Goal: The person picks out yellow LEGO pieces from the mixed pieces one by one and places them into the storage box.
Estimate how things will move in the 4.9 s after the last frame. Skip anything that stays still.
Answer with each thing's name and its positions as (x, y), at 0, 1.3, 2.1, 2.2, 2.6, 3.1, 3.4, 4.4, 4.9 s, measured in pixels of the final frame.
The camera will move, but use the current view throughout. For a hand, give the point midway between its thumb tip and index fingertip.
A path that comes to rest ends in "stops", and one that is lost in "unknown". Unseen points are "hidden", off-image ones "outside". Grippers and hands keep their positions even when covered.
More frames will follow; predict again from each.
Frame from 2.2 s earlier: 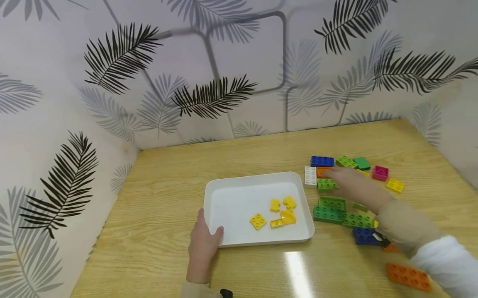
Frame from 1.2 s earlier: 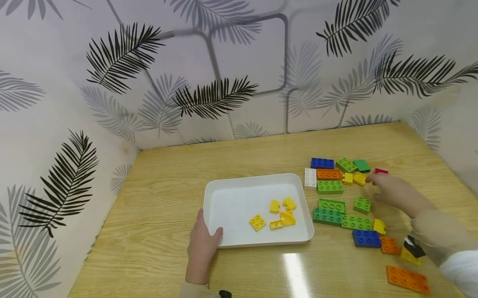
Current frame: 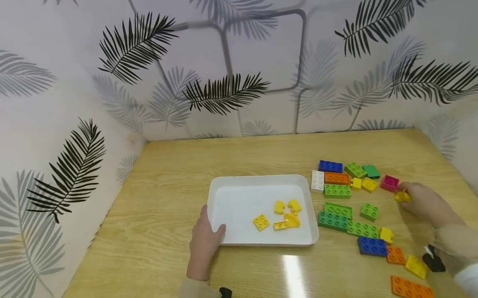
yellow square LEGO plate: (403, 196) (384, 189) (310, 180) (302, 180) (277, 186) (261, 201) (259, 203) (263, 204) (263, 204)
right hand: (388, 193) (368, 187) (302, 180) (294, 180) (271, 186) (259, 199) (257, 201) (278, 186) (303, 176)

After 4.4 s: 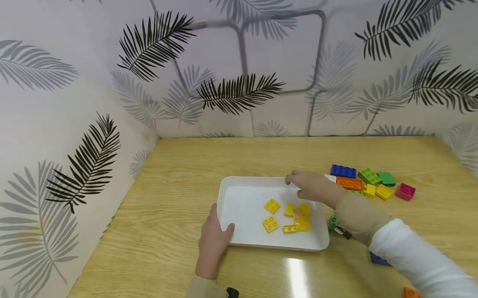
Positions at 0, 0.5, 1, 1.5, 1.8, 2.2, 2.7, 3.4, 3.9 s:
yellow square LEGO plate: (384, 192) (384, 192) (384, 192) (387, 191) (385, 190) (384, 189) (380, 181) (330, 177) (295, 187)
right hand: (289, 188) (315, 180) (353, 182) (375, 189) (373, 190) (373, 190) (368, 182) (323, 179) (292, 188)

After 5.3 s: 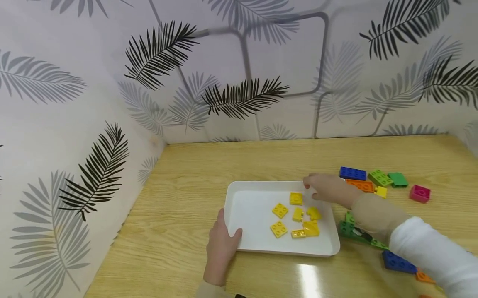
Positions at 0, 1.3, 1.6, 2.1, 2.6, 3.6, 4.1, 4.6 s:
small yellow LEGO brick: (382, 192) (377, 190) (378, 192) (378, 193) hidden hidden (285, 235) (288, 243)
right hand: (304, 192) (362, 187) stops

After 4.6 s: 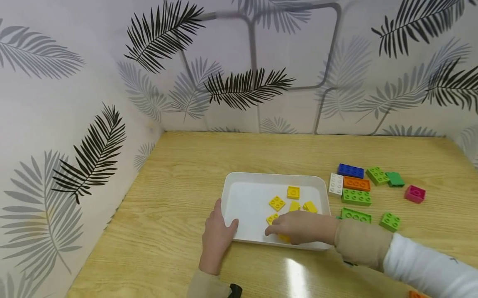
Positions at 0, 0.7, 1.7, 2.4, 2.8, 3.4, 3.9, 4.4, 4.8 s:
small yellow LEGO brick: hidden hidden (413, 253) (412, 245) (411, 245) (412, 237) (399, 227) (372, 225) (351, 224)
right hand: (277, 231) (303, 224) (362, 231) (394, 241) (394, 240) (396, 232) (383, 224) (359, 222) (340, 220)

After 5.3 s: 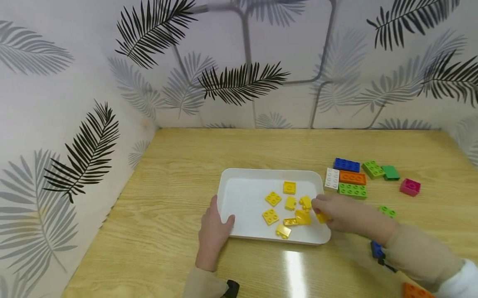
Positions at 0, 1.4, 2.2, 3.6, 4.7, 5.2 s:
small yellow LEGO brick: (323, 217) (310, 234) stops
yellow square LEGO plate: (433, 275) (433, 275) (433, 275) (433, 275) (437, 274) (441, 269)
right hand: (315, 214) (309, 224) (332, 219) (408, 258) (414, 269) (419, 264)

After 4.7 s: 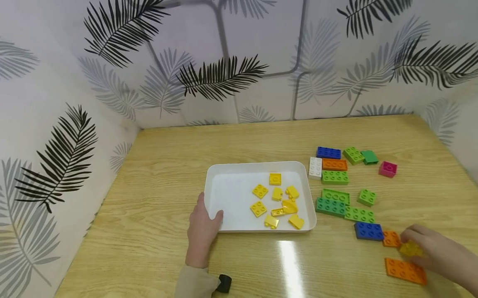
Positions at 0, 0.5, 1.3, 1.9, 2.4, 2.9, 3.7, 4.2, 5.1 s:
yellow square LEGO plate: (411, 249) (414, 244) (368, 208) (314, 193) (287, 188) (259, 192) (245, 197) (233, 206) (238, 206)
right hand: (391, 247) (396, 241) (355, 209) (305, 192) (281, 189) (256, 190) (241, 195) (232, 202) (248, 190)

